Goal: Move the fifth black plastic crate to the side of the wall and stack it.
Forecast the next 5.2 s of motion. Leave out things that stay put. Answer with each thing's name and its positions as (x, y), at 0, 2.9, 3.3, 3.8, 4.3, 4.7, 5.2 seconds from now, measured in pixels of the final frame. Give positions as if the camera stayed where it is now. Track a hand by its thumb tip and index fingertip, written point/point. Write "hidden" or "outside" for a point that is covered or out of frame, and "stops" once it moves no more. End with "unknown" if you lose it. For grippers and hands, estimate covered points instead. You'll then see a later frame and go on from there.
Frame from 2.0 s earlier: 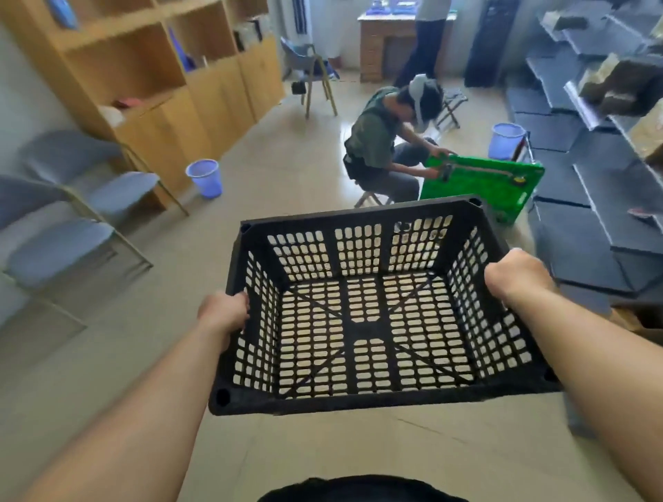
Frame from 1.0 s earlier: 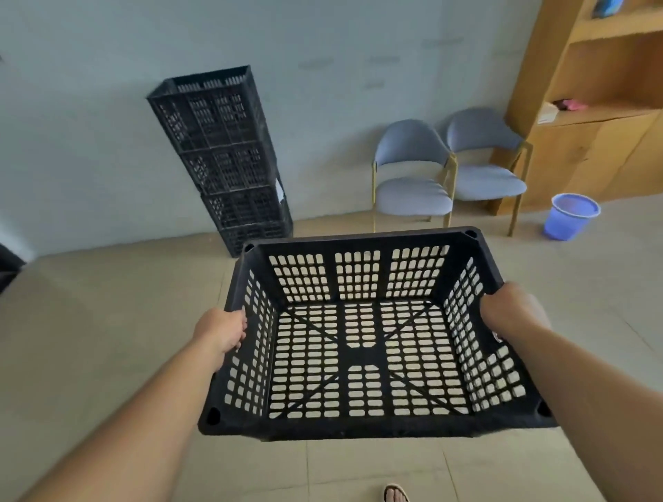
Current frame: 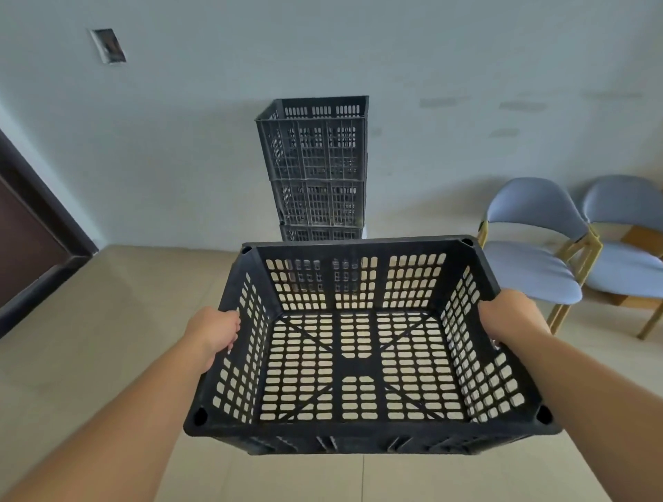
black plastic crate: (360, 347) hidden hidden hidden (308, 69) (311, 66) (307, 64)

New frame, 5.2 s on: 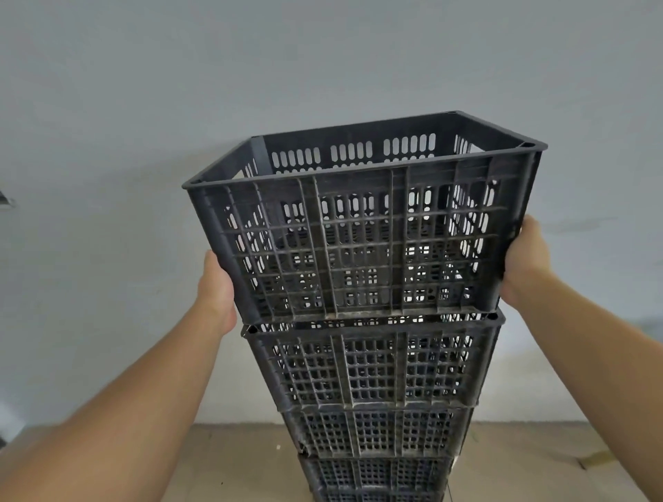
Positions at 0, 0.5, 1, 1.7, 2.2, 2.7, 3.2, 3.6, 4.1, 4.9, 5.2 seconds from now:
black plastic crate: (363, 223) (369, 229) (363, 230) (367, 233) (361, 241) stops
left hand: (214, 247)/(239, 251) (208, 260)/(234, 265) (210, 259)/(236, 265) (207, 266)/(220, 287) (156, 224)/(182, 232) (262, 132)/(243, 137) (284, 164)/(271, 165) (322, 151)/(309, 154) (329, 169)/(334, 172) (278, 158)/(273, 143) (284, 161)/(277, 151)
right hand: (522, 217)/(489, 225) (525, 230)/(497, 237) (528, 231)/(493, 239) (524, 238)/(498, 246) (575, 168)/(552, 161) (459, 107)/(479, 120) (443, 153)/(448, 161) (412, 130)/(417, 131) (394, 154)/(395, 161) (429, 141)/(451, 123) (433, 153)/(454, 124)

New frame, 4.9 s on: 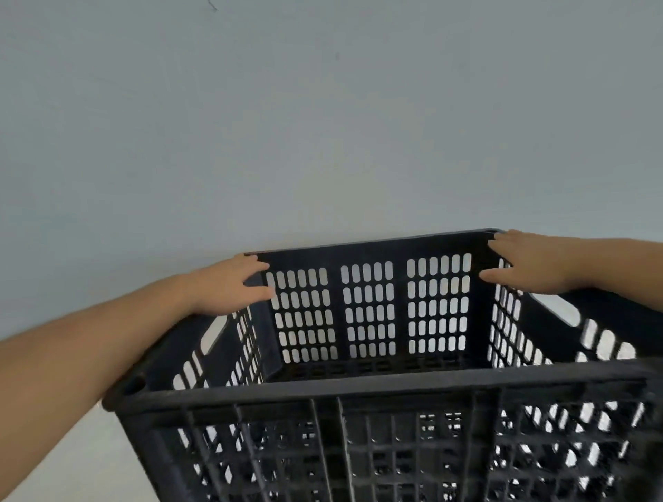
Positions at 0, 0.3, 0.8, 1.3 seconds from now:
left hand: (276, 288)/(270, 262) (283, 295)/(274, 270) (303, 284)/(299, 248) (346, 282)/(332, 235)
right hand: (475, 271)/(493, 242) (479, 284)/(496, 243) (423, 254)/(432, 221) (378, 267)/(384, 239)

